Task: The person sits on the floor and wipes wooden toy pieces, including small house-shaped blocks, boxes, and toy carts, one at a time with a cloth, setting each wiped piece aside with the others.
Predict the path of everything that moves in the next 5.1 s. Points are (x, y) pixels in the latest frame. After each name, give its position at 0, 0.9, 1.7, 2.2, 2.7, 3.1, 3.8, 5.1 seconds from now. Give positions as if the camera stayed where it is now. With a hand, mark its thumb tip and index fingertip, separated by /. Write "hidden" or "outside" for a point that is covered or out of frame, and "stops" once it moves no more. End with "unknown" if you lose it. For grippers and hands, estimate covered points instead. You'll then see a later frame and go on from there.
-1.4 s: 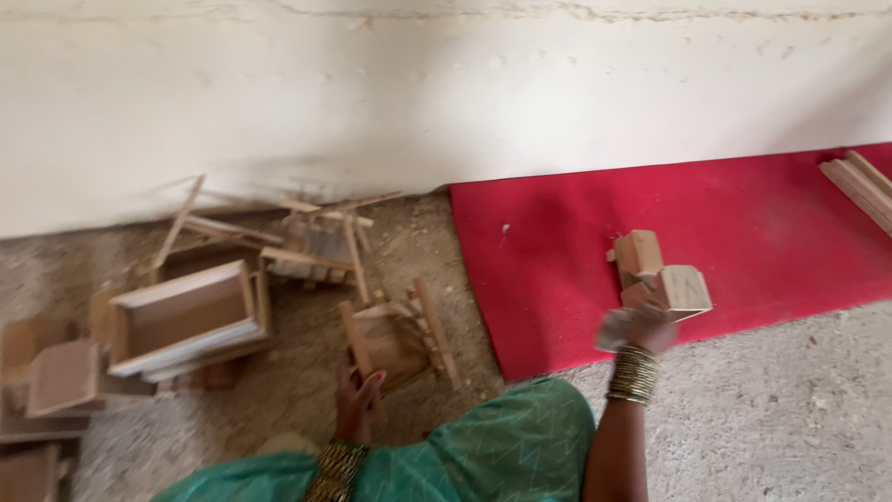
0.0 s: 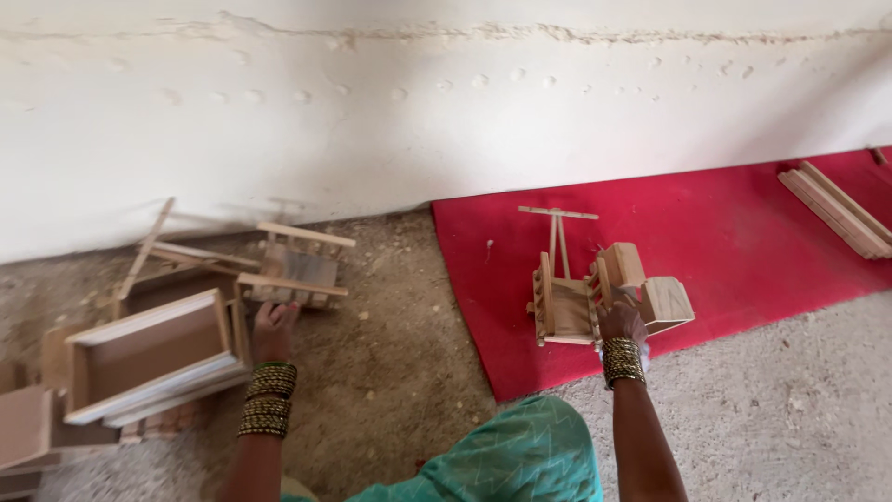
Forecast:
wooden toy cart with railings: (298, 268) (302, 270) (394, 373) (397, 381) (409, 379) (374, 373) (563, 265) (598, 239)
left hand: (292, 301)/(269, 300) (282, 277)/(255, 294) (362, 391)/(333, 369) (365, 398)/(349, 365) (378, 405)/(361, 371) (350, 400)/(318, 371) (353, 396)/(342, 368) (294, 359)/(281, 344)
right hand: (593, 300)/(611, 308) (558, 292)/(570, 288) (439, 350)/(448, 332) (442, 337)/(450, 317) (430, 336)/(446, 328) (356, 451)/(364, 417) (556, 282)/(568, 284) (595, 216)/(604, 218)

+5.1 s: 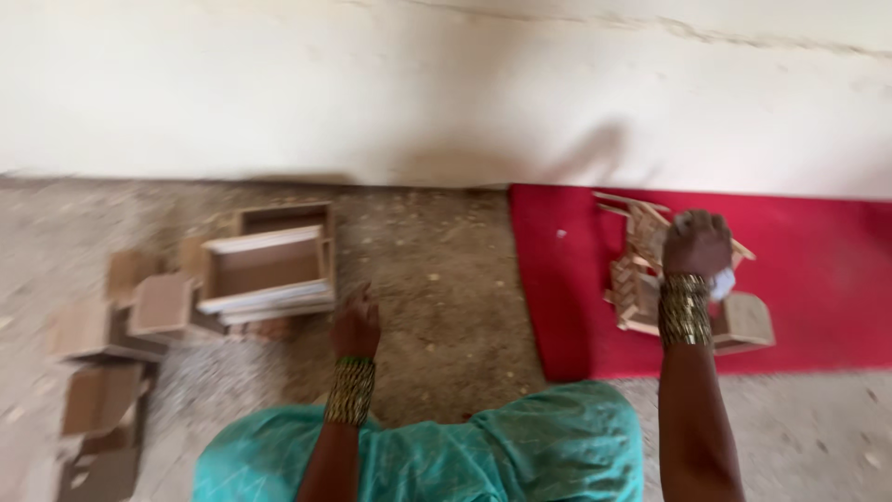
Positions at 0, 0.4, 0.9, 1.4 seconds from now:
shallow rectangular wooden box: (263, 269) (263, 269) (296, 264) (422, 335)
left hand: (373, 302)/(363, 287) (305, 287)/(292, 271) (315, 283)/(300, 271) (371, 318)/(391, 311)
right hand: (679, 220)/(689, 224) (523, 310)/(525, 310) (483, 340)/(482, 335) (458, 348)/(460, 322)

